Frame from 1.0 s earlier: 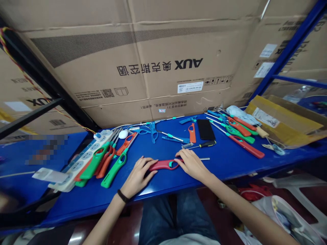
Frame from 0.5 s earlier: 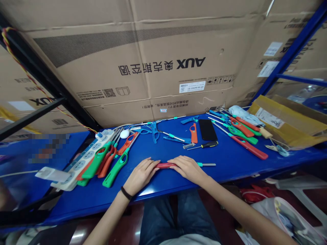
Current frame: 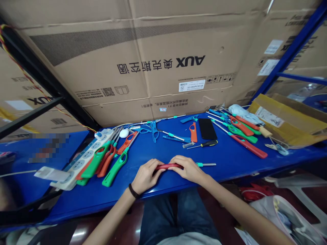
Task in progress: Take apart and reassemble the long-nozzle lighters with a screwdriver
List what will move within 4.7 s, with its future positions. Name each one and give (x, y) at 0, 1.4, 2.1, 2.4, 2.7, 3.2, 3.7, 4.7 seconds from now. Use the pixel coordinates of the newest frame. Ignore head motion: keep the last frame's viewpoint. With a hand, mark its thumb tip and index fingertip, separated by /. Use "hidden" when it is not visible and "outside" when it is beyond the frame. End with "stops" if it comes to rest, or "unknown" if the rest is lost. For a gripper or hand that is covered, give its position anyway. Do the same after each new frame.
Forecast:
red long-nozzle lighter: (173, 166) (173, 166) (172, 165) (170, 166) (172, 169) (174, 170) (175, 176) (171, 163)
left hand: (164, 170)/(165, 166) (160, 172)/(161, 168) (164, 173)/(163, 175) (164, 174)/(162, 177) (165, 178)/(164, 180) (164, 181)/(164, 179) (166, 184)/(165, 188) (164, 170)/(162, 171)
right hand: (170, 168)/(169, 167) (179, 167)/(177, 165) (195, 144)/(191, 136) (189, 146)/(188, 142) (190, 148)/(190, 146) (191, 155)/(185, 153) (194, 162)/(183, 157) (188, 158)/(181, 156)

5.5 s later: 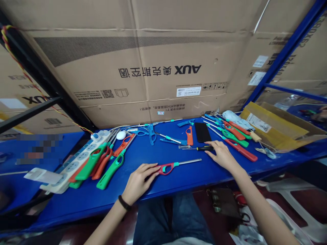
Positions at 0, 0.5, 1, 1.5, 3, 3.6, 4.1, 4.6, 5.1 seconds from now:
black and yellow screwdriver: (204, 148) (224, 153) (274, 174) (267, 179) (216, 165) (152, 152) stops
left hand: (157, 175)/(161, 169) (178, 145)/(180, 144) (177, 142)/(178, 143) (177, 143)/(176, 145) (151, 174)/(150, 168) stops
right hand: (207, 151)/(204, 144) (223, 157)/(223, 151) (280, 177)/(274, 170) (270, 181)/(268, 176) (221, 166)/(218, 161) (153, 155)/(153, 147) stops

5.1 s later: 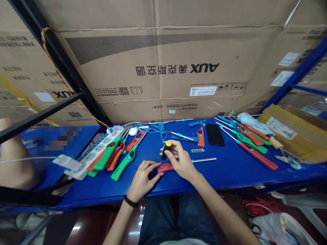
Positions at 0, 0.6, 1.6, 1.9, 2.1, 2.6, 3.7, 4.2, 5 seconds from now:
red long-nozzle lighter: (173, 166) (180, 164) stops
black and yellow screwdriver: (167, 149) (157, 152) (143, 148) (142, 148) (139, 147) (141, 149) (136, 157) (137, 158) (138, 159)
right hand: (166, 152)/(165, 144) (152, 155)/(155, 147) (149, 149)/(152, 143) (149, 149)/(151, 144) (149, 149)/(150, 145) (155, 144)/(147, 148) (152, 152)/(147, 153) (148, 159)/(153, 155) (153, 150)/(142, 155)

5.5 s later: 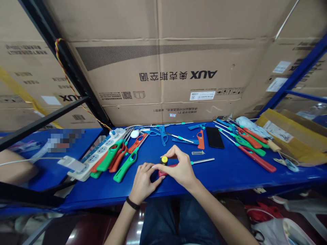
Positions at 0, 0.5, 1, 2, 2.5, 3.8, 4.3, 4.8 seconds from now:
red long-nozzle lighter: (180, 165) (145, 180) (143, 154) (147, 152) stops
black and yellow screwdriver: (165, 161) (228, 150) (218, 152) (226, 148) stops
blue lighter shell half: (163, 135) (163, 135) (163, 135) (172, 162) (178, 164) (180, 163) (179, 164) (184, 165)
blue lighter shell half: (185, 142) (185, 142) (185, 142) (186, 139) (197, 141) (170, 155) stops
metal nozzle with teal collar and igniter wires: (180, 137) (180, 137) (180, 137) (180, 137) (180, 137) (180, 135) (191, 125) (202, 121)
left hand: (162, 175)/(160, 169) (123, 203)/(120, 192) (136, 168)/(131, 163) (160, 175)/(161, 175) (163, 175)/(166, 175) (163, 170)/(169, 170) (162, 168)/(168, 167) (160, 153)/(161, 149)
right hand: (155, 167)/(168, 161) (216, 148)/(219, 149) (215, 155)/(210, 149) (195, 142)/(192, 140) (205, 147)/(201, 145) (177, 135)/(177, 131) (186, 123)/(186, 123) (195, 115)/(194, 115)

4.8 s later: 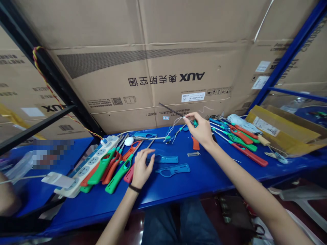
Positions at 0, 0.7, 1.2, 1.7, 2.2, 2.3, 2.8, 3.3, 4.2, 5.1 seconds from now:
metal nozzle with teal collar and igniter wires: (194, 122) (196, 137) (206, 138) (233, 143) (224, 159) (224, 161) (215, 171) (213, 180) (214, 188) (211, 182)
metal nozzle with teal collar and igniter wires: (168, 138) (167, 133) (171, 135) (177, 137) stops
left hand: (155, 158)/(156, 154) (156, 137)/(161, 127) (172, 137)/(180, 136) (168, 149)/(188, 170) (171, 173)/(176, 172) (170, 173)/(173, 167) (162, 168)/(163, 166) (164, 165)/(165, 164) (169, 178)/(170, 180) (169, 175)/(170, 173)
right hand: (187, 117)/(186, 117) (186, 136)/(185, 135) (194, 135)/(193, 133) (219, 138)/(218, 136) (210, 155)/(209, 155) (209, 157)/(207, 156) (203, 170)/(202, 174) (204, 175)/(203, 183) (205, 190)/(203, 198) (201, 181)/(199, 187)

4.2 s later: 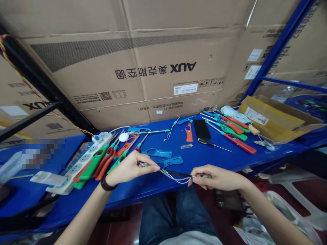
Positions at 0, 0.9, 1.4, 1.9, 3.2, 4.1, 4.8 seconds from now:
metal nozzle with teal collar and igniter wires: (201, 177) (199, 171) (198, 174) (196, 171) (196, 169) (190, 173) (193, 170)
left hand: (159, 170)/(161, 172) (159, 167)/(161, 166) (159, 169)/(160, 169) (157, 167)/(156, 169) (157, 166)/(156, 165) (176, 171)/(173, 172) (167, 167)/(165, 170)
right hand: (194, 179)/(192, 187) (190, 171)/(189, 176) (188, 172)/(189, 178) (186, 171)/(186, 175) (187, 167)/(187, 169) (181, 174)/(179, 173) (184, 172)/(181, 169)

